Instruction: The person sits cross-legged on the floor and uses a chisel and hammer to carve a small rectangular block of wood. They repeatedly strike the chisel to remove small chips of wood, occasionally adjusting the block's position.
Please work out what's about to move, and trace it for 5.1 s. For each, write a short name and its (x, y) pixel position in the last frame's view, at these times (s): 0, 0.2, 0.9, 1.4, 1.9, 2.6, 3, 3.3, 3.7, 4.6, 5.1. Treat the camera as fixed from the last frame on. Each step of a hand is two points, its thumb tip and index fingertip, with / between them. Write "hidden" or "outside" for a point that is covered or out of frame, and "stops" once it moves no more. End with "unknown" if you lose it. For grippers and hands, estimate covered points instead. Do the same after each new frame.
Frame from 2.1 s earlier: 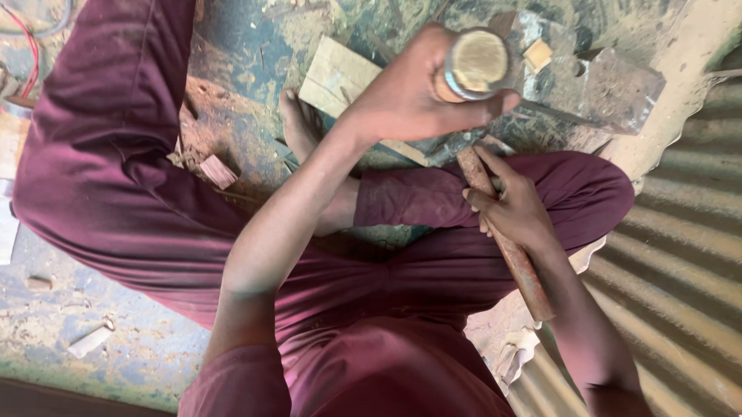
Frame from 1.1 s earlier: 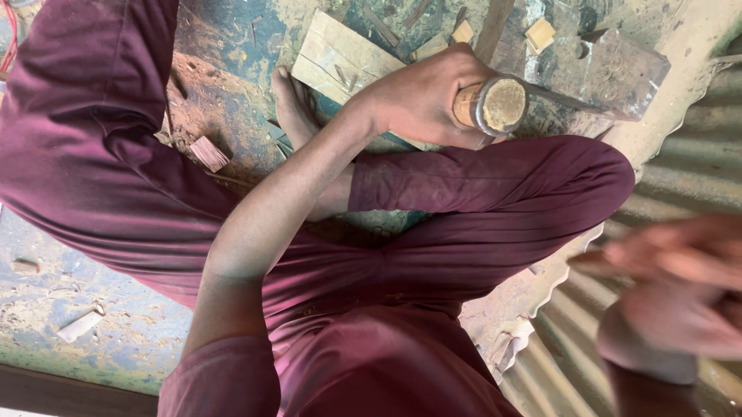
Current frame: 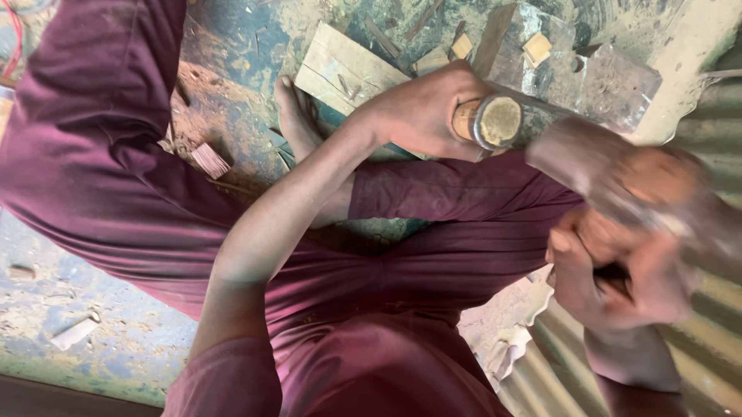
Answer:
wooden-handled chisel with metal ring: (485, 120) (482, 130) (473, 96) (490, 113) (485, 97) (498, 132) (483, 131) (496, 129) (489, 121) (478, 128) (472, 131)
ball-peen hammer: (626, 214) (578, 197) (609, 193) (506, 219) (494, 222) (604, 194) (584, 201) (653, 295) (640, 214) (640, 232) (571, 193)
left hand: (483, 161)/(504, 135) (478, 169)/(499, 142) (482, 140)/(483, 125) (502, 154)/(515, 132) (504, 143)/(505, 124) (489, 167)/(503, 140) (485, 169)/(505, 140) (489, 171)/(505, 143) (481, 166)/(495, 143) (471, 171)/(491, 138) (471, 166)/(492, 129)
right hand: (554, 240)/(579, 229) (550, 219)/(576, 208) (567, 205)/(623, 157) (487, 212)/(517, 164) (475, 216)/(501, 170) (600, 236)/(593, 207) (588, 249)/(587, 212) (586, 281)/(579, 236) (522, 223)/(561, 185) (535, 226)/(570, 202) (541, 217)/(568, 191)

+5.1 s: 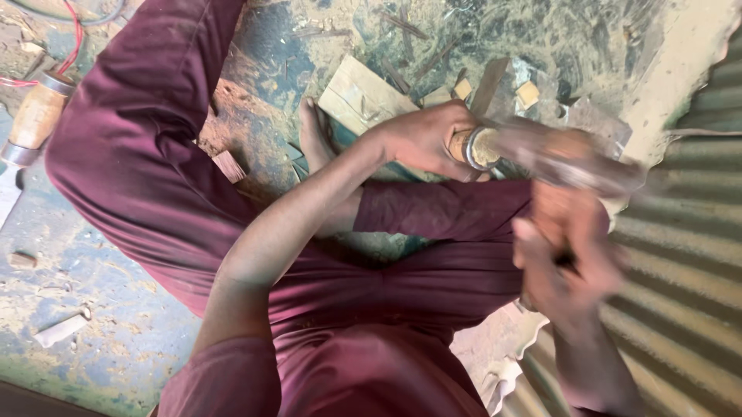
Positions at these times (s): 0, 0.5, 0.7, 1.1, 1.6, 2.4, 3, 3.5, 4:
wooden-handled chisel with metal ring: (472, 147) (465, 140) (452, 135) (450, 130) (444, 127) (444, 132) (408, 52) (339, 4) (343, 9)
ball-peen hammer: (559, 203) (642, 238) (522, 186) (515, 187) (527, 179) (636, 230) (545, 194) (480, 231) (481, 229)
left hand: (470, 179)/(489, 147) (462, 177)/(472, 146) (462, 175)/(470, 149) (458, 172)/(470, 135) (456, 166)/(463, 147) (450, 163)/(454, 147) (437, 77)/(436, 56) (384, 2)/(380, 17) (388, 4)/(383, 18)
right hand: (533, 224)/(557, 201) (523, 227)/(536, 208) (504, 208)/(535, 172) (497, 208)/(540, 163) (497, 207)/(529, 168) (532, 258)/(560, 222) (506, 207)/(552, 147) (456, 204)/(468, 180) (417, 138)/(413, 111)

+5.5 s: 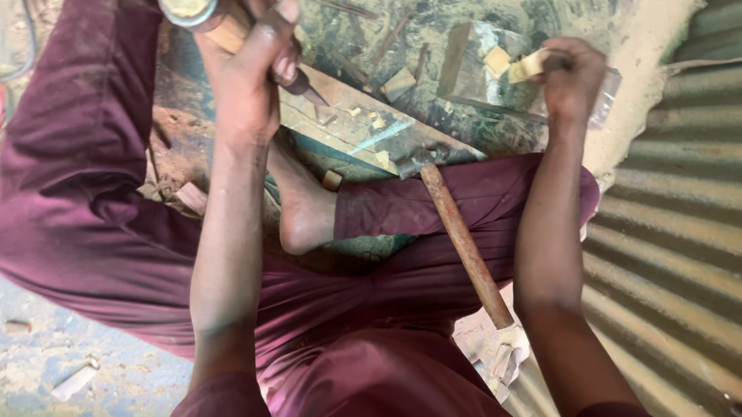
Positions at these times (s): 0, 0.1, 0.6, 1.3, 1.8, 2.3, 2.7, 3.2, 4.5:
wooden-handled chisel with metal ring: (230, 32) (228, 28) (208, 45) (166, 32) (212, 38) (203, 39) (226, 43) (288, 66) (419, 111)
small yellow wood block: (332, 181) (332, 181) (352, 151) (385, 106) (357, 130) (363, 120) (354, 123) (352, 123) hidden
left hand: (287, 20)/(272, 36) (294, 10)/(280, 37) (268, 16)/(258, 46) (221, 4)/(221, 26) (263, 15)/(267, 31) (276, 24)/(249, 57) (301, 37)/(273, 65) (348, 72)/(329, 81) (436, 147)/(420, 131)
right hand: (552, 59)/(541, 43) (532, 55)/(532, 49) (332, 189)/(330, 188) (388, 121)/(387, 93) (369, 144)/(360, 123) (367, 143)/(351, 111) (358, 144)/(342, 110) (364, 155)/(347, 113) (390, 129)/(388, 107)

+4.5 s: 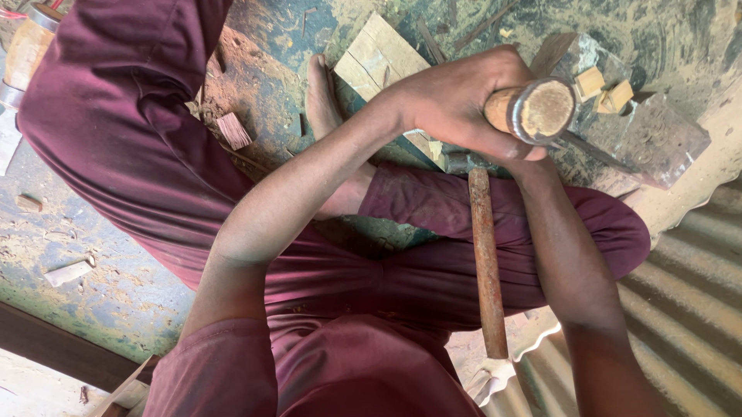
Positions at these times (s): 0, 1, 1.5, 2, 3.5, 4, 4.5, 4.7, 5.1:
wooden-handled chisel with metal ring: (522, 111) (517, 134) (526, 127) (527, 124) (527, 124) (518, 113) (518, 110) (530, 108) (508, 85)
ball-peen hammer: (485, 249) (477, 244) (546, 224) (612, 227) (651, 216) (706, 237) (600, 194) (685, 257) (655, 211)
left hand: (528, 155)/(512, 132) (508, 186)/(525, 159) (510, 178)/(532, 143) (514, 171)/(525, 150) (513, 170)/(525, 138) (511, 165)/(525, 142) (517, 165)/(518, 140) (509, 165)/(525, 117) (503, 135)/(505, 73)
right hand: (462, 118)/(466, 95) (462, 199)/(489, 199) (544, 179)/(600, 136) (599, 200)/(653, 168) (626, 220)/(646, 201) (630, 236)/(645, 208) (580, 212)/(617, 175) (562, 208)/(600, 170) (624, 210)/(708, 152)

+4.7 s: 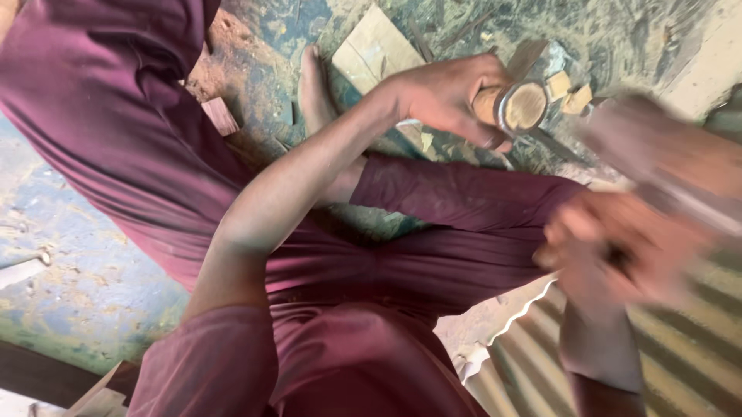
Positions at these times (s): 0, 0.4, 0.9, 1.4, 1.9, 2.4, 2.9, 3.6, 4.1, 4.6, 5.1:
wooden-handled chisel with metal ring: (506, 105) (484, 87) (412, 29) outside outside outside outside outside outside outside outside
ball-peen hammer: (649, 208) (625, 169) (485, 231) stops
small yellow wood block: hidden hidden (397, 105) (397, 105) (498, 92) (539, 86) (584, 80) stops
small yellow wood piece: hidden hidden (454, 95) (449, 92) (486, 74) (523, 55) (560, 36) stops
rectangular wood block: hidden hidden (461, 71) (461, 71) (461, 71) (461, 71) (457, 80) (431, 124) (441, 97) (439, 101) (448, 88)
left hand: (489, 156)/(501, 114) (481, 131)/(480, 77) outside/(425, 14) outside outside/(426, 2) outside/(430, 9) outside/(410, 2) outside outside outside outside
right hand: (541, 187)/(570, 153) (594, 182)/(655, 132) (468, 202)/(477, 168) (440, 106)/(440, 79) (469, 110)/(486, 78) (539, 101)/(564, 72) (457, 108)/(449, 77) (423, 127)/(415, 121) (425, 122)/(429, 87) (427, 113)/(420, 78) (444, 115)/(429, 63)

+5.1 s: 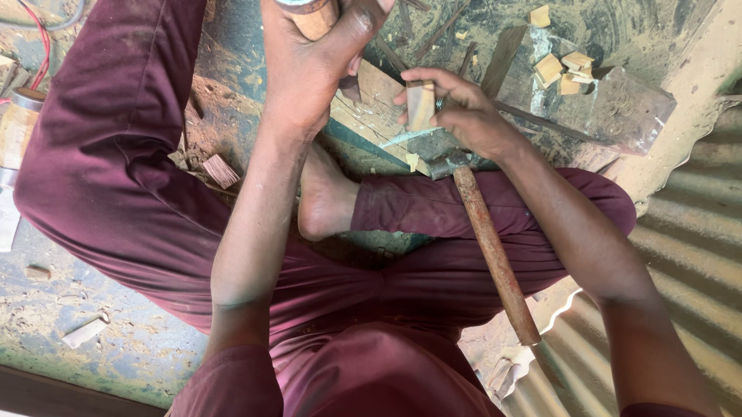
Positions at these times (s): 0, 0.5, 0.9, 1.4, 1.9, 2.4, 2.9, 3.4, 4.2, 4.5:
wooden-handled chisel with metal ring: (314, 17) (318, 22) (321, 24) (349, 34) (436, 75) (442, 69) (436, 72) (446, 84) (457, 72) (460, 76)
ball-peen hammer: (489, 243) (489, 243) (489, 243) (489, 243) (489, 243) (489, 243) (489, 243) (466, 243) (579, 228) (608, 122)
rectangular wood block: (420, 105) (413, 103) (392, 118) (392, 125) hidden hidden hidden hidden hidden hidden
left hand: (372, 9)/(369, 16) (382, 8)/(374, 23) (381, 9)/(375, 29) (408, 34)/(391, 57) (475, 95)/(466, 86) (481, 92)/(470, 81) (478, 95)/(459, 91) (477, 114)/(475, 92) (479, 112)/(476, 89) (477, 116)/(482, 86)
right hand: (431, 124)/(405, 75) (411, 120)/(400, 87) (388, 142)/(385, 93) (396, 158)/(410, 107) (430, 122)/(428, 90) (426, 120)/(430, 93) (425, 118)/(427, 92) (444, 206)/(487, 180) (512, 281)/(529, 228) (539, 218)/(571, 152)

